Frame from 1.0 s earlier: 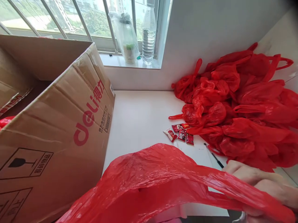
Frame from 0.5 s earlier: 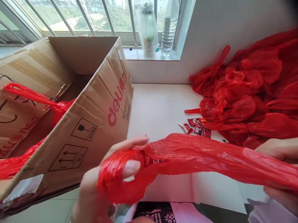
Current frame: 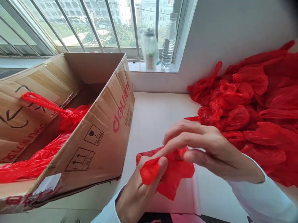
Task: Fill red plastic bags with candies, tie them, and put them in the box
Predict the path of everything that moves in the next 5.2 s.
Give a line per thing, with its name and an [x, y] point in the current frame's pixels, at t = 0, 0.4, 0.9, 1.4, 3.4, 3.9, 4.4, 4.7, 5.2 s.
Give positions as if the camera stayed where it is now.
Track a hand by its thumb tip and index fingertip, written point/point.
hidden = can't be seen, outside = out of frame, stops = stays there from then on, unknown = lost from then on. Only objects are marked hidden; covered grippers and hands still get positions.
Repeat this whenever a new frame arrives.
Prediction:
red plastic bag: [169, 170] [171, 164] [169, 172] [160, 184] [99, 87] [99, 87] [99, 87] [99, 87] hidden
red plastic bag: [207, 116] [207, 116] [207, 116] [207, 116] [207, 116] [205, 120] [168, 122] [161, 159] [160, 156]
left hand: [168, 155]/[178, 160] [158, 149]/[166, 153] [157, 183]/[158, 196] [138, 174]/[145, 175] unknown
right hand: [176, 168]/[163, 163] [178, 146]/[181, 149] [169, 168]/[152, 161] [165, 151]/[158, 152] [81, 63]/[82, 67] [197, 110]/[198, 109] [181, 118]/[181, 117] [176, 166]/[172, 163] [169, 145]/[164, 148]

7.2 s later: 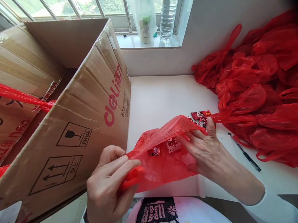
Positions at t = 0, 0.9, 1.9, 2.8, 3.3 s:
red plastic bag: [163, 155] [167, 148] [156, 152] [151, 154] [160, 154]
red candy packet with yellow label: [206, 114] [209, 112] hidden [160, 156] [160, 156]
left hand: [137, 169]/[143, 166] [140, 153]/[146, 132] [131, 168]/[139, 138] [125, 168]/[134, 139] [124, 166]/[133, 146]
right hand: [183, 151]/[171, 137] [214, 112]/[208, 111] [150, 143]/[152, 139] [164, 140]/[155, 138] [195, 148]/[182, 147]

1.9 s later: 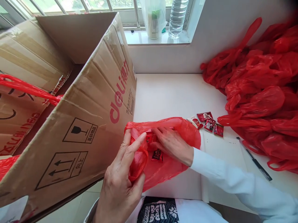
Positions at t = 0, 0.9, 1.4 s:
left hand: [135, 166]/[144, 137] [128, 165]/[138, 137] [128, 163]/[138, 144]
right hand: [154, 141]/[156, 137] [169, 139]/[159, 137] [201, 151]/[187, 148]

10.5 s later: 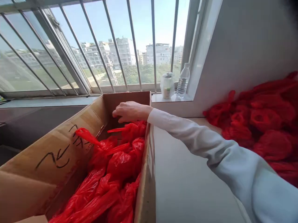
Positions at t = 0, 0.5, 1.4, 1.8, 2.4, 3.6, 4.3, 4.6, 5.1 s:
red plastic bag: hidden [238, 135] [202, 187] [197, 189] [210, 192] [212, 191] [216, 187] [221, 187] [215, 184]
right hand: [122, 118]/[124, 121] [229, 134]/[230, 130] [216, 188]/[208, 182] [201, 187]/[200, 191] [227, 191]/[221, 186] [213, 190]/[214, 189] [221, 179]/[223, 185] [227, 169]/[228, 178] [250, 169]/[257, 159]

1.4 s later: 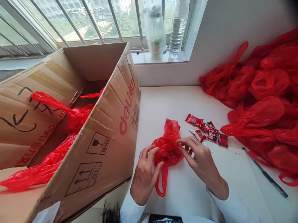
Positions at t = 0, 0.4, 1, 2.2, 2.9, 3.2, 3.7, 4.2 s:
red plastic bag: [168, 149] [164, 150] [174, 152] [174, 152] [178, 149] [183, 149] [176, 147] [163, 148]
left hand: [158, 160]/[161, 147] [158, 158]/[161, 152] [161, 158]/[162, 159] [168, 155]/[171, 153] [165, 147]/[170, 135] [170, 146]/[171, 149] [157, 140]/[155, 137] [165, 157]/[174, 151]
right hand: [180, 149]/[173, 145] [167, 148]/[166, 151] [188, 151]/[185, 147] [176, 151]/[177, 150] [185, 142]/[185, 147] [193, 135]/[193, 141] [213, 135]/[224, 126] [179, 144]/[174, 143]

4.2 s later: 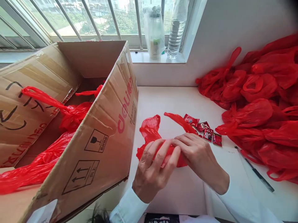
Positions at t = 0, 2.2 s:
left hand: [163, 157]/[172, 151] [185, 193]/[198, 191]
right hand: [177, 144]/[171, 144] [169, 133]/[161, 128]

